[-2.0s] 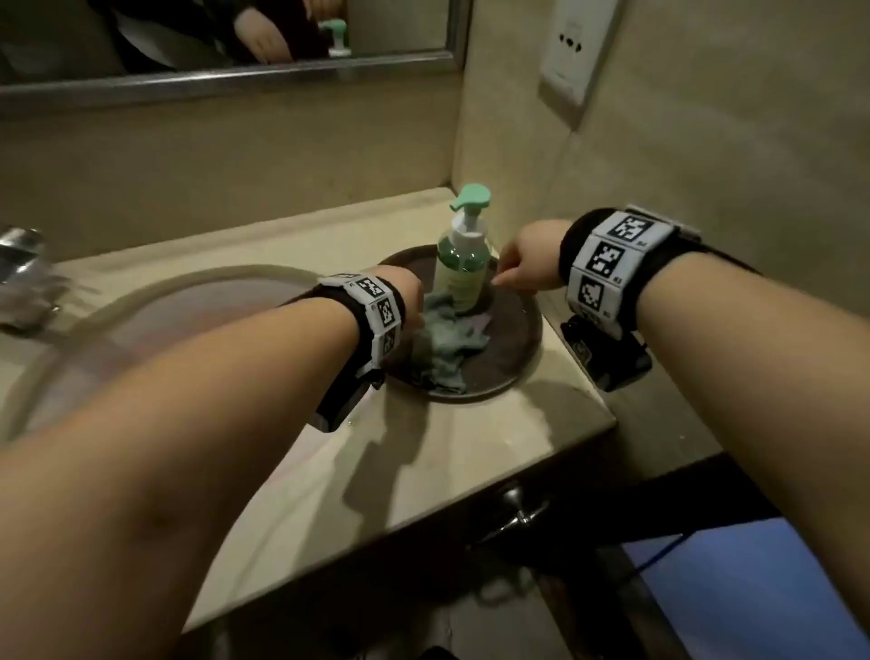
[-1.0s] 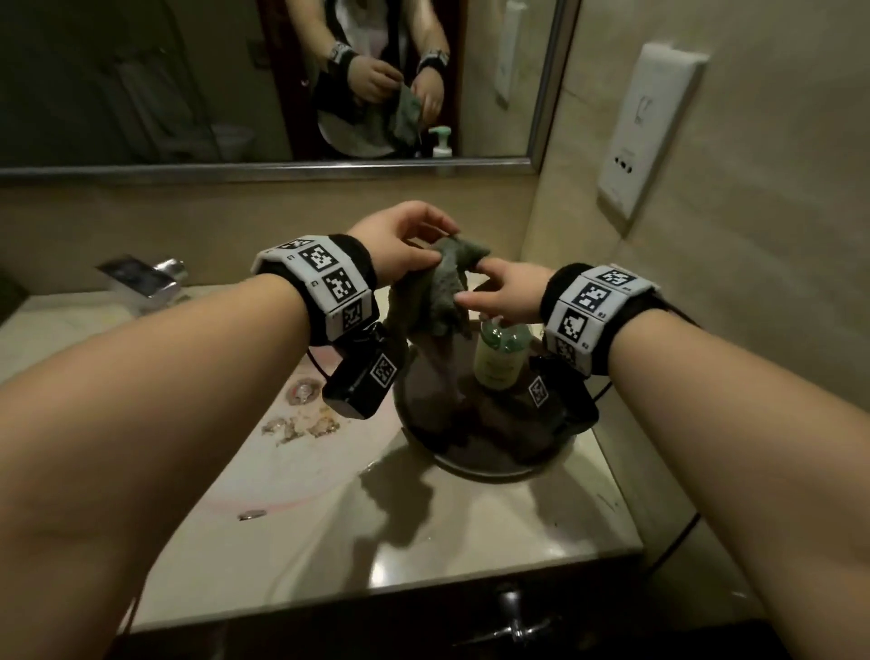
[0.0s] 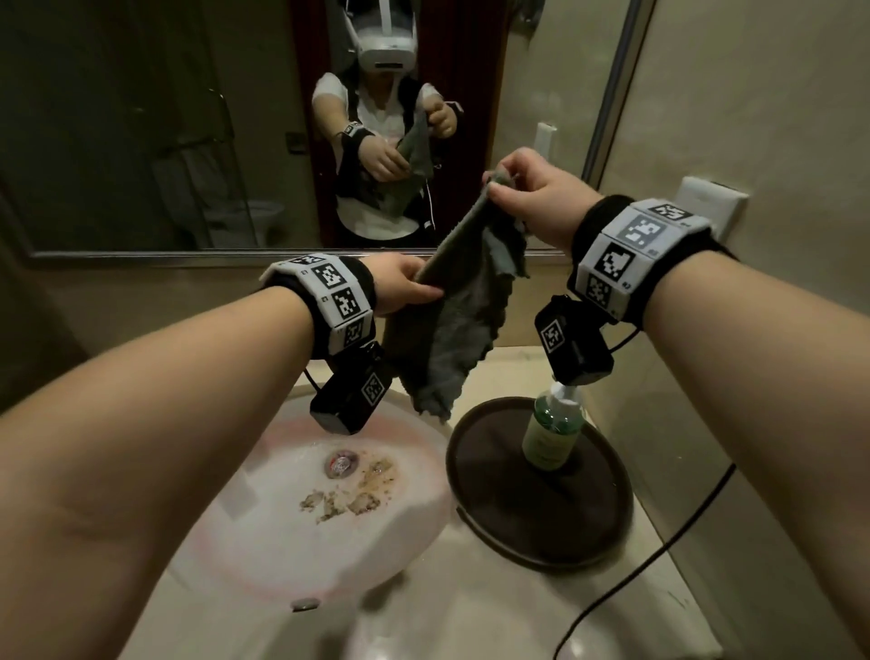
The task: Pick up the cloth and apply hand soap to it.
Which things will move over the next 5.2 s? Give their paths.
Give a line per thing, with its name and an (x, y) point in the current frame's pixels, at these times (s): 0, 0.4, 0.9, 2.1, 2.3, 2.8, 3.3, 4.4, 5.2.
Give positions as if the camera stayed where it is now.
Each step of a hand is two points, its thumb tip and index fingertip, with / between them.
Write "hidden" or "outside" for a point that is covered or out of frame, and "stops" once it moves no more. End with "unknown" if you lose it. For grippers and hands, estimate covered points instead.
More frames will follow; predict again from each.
green cleaning cloth: (458, 302) (433, 294) (418, 315) (505, 376) (513, 386) (537, 398) (532, 398) (482, 370) (459, 371)
left hand: (444, 300)/(447, 290) (383, 294)/(441, 266) (407, 278)/(428, 283) (493, 338)/(513, 359) (504, 380)/(517, 369) (521, 371)/(540, 378) (511, 374)/(534, 381) (446, 341)/(487, 346) (436, 336)/(477, 341)
right hand: (482, 188)/(480, 184) (473, 203)/(488, 203) (455, 273)/(457, 286) (565, 329)/(571, 336) (563, 346)/(568, 359) (573, 375)/(573, 362) (565, 376)/(571, 370) (539, 314)/(543, 325) (469, 346)/(470, 340)

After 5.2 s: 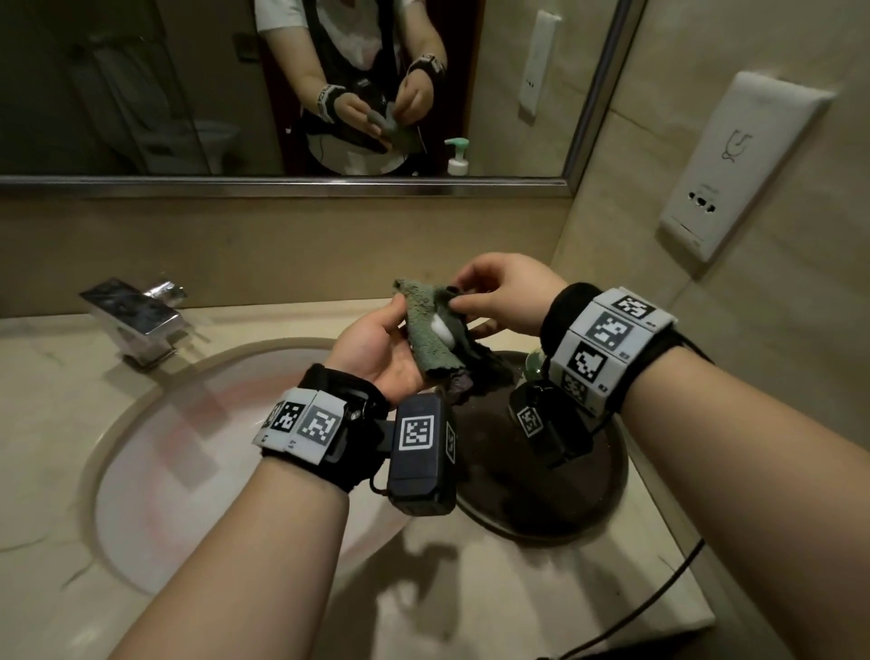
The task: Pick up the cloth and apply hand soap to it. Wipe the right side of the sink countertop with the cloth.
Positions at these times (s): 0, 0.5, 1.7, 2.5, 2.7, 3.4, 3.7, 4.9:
green cleaning cloth: (439, 335) (435, 320) (436, 292) (466, 284) (484, 271) (514, 263) (508, 301) (518, 306)
left hand: (409, 289)/(462, 295) (405, 282)/(439, 282) (404, 249)/(437, 246) (426, 240)/(450, 246) (435, 237)/(452, 232) (491, 248)/(498, 242) (479, 300)/(481, 294) (480, 346)/(457, 301)
right hand: (451, 302)/(453, 295) (467, 333)/(456, 332) (480, 304)/(456, 300) (524, 252)/(508, 250) (538, 234)/(529, 233) (553, 248)/(542, 249) (540, 293)/(535, 296) (514, 322)/(512, 300)

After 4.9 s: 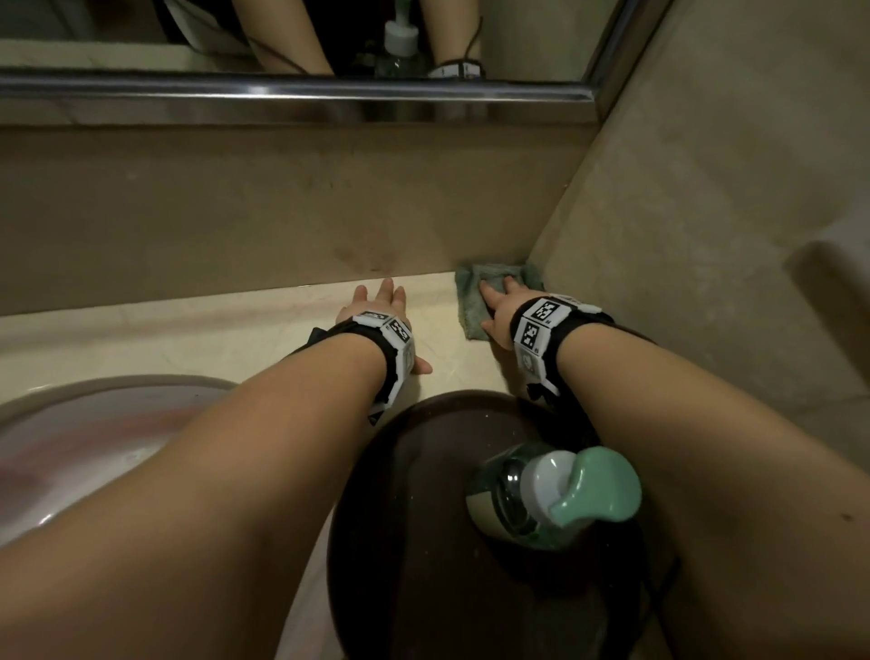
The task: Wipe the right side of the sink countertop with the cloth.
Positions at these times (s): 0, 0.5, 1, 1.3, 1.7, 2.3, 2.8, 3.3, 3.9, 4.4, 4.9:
green cleaning cloth: (489, 294) (504, 320) (486, 286) (452, 292) (443, 294) (478, 284) (502, 322) (494, 297) (438, 294) (475, 288) (491, 297)
right hand: (483, 324)/(482, 281) (525, 366)/(500, 323) (503, 326)/(478, 279) (454, 324)/(433, 287) (446, 325)/(427, 282) (480, 313)/(483, 269) (512, 371)/(496, 304) (499, 342)/(490, 293) (435, 327)/(427, 279) (462, 324)/(465, 276) (478, 326)/(484, 280)

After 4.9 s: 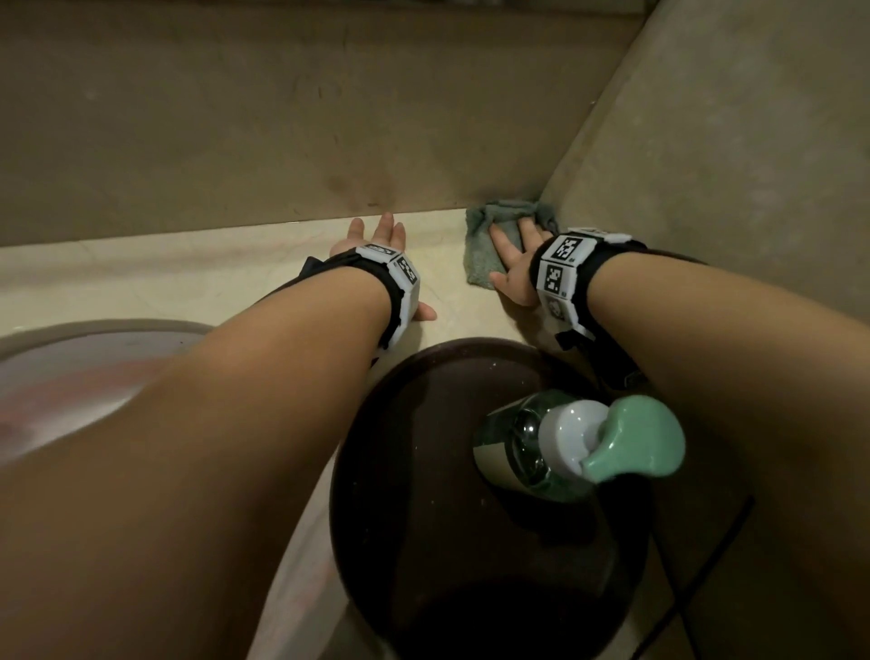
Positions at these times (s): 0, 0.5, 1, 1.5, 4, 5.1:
green cleaning cloth: (500, 238) (513, 272) (494, 225) (448, 236) outside (627, 626)
left hand: (425, 320)/(397, 231) (431, 314)/(394, 221) (428, 317)/(393, 221) (430, 315)/(401, 228) outside/(546, 634) outside
right hand: (486, 270)/(493, 220) (507, 307)/(511, 253) (494, 255)/(500, 209) (439, 295)/(436, 220) outside (605, 659)/(619, 582)

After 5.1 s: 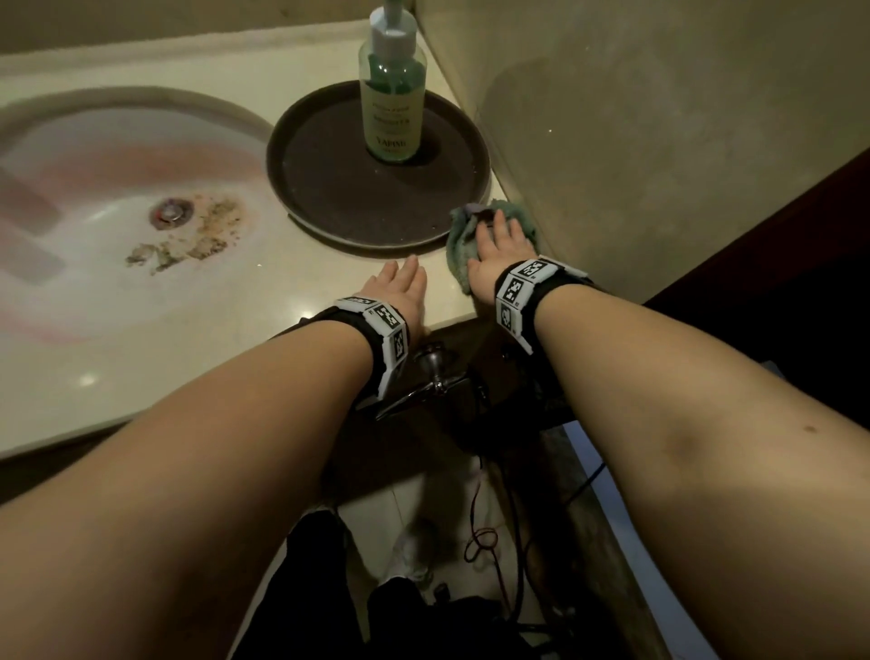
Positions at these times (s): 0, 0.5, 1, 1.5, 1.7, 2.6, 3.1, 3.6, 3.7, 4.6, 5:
green cleaning cloth: (487, 241) (494, 269) (428, 294) (495, 263) (490, 246) (482, 280) (458, 289) (496, 267) (491, 256) (497, 275) (435, 295)
left hand: (428, 327)/(419, 262) (423, 329)/(420, 262) (388, 345)/(373, 259) (372, 340)/(368, 259) (373, 346)/(369, 259) (372, 348)/(369, 258) (366, 365)/(369, 258) (369, 365)/(372, 257) (366, 366)/(371, 257) (376, 355)/(373, 257) (373, 347)/(372, 262)
right hand: (470, 257)/(482, 220) (482, 289)/(492, 248) (417, 320)/(419, 271) (482, 285)/(491, 244) (474, 265)/(485, 229) (460, 305)/(476, 259) (444, 324)/(447, 271) (479, 290)/(490, 248) (471, 278)/(484, 237) (473, 296)/(495, 254) (413, 324)/(428, 275)

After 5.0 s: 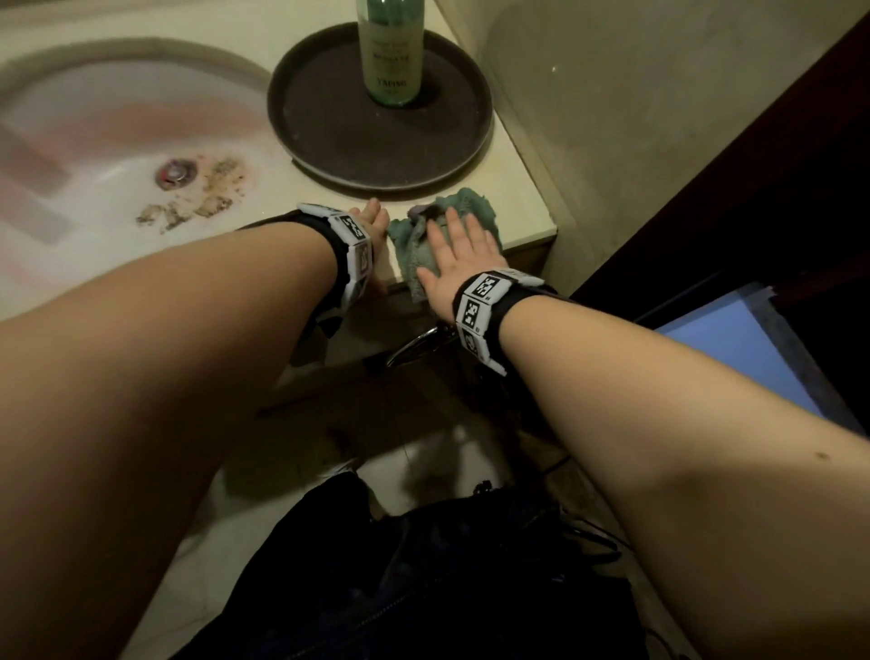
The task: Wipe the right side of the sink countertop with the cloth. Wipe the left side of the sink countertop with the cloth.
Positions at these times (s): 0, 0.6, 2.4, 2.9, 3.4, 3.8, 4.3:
green cleaning cloth: (440, 237) (501, 202) (474, 214) (471, 221) (465, 222) (351, 245) outside
left hand: (381, 290)/(377, 208) (371, 304)/(380, 204) (371, 277)/(362, 246) unknown
right hand: (419, 265)/(433, 218) (479, 225)/(497, 185) (464, 240)/(468, 208) (444, 263)/(465, 214) (474, 253)/(468, 226) (355, 214)/(343, 216) outside

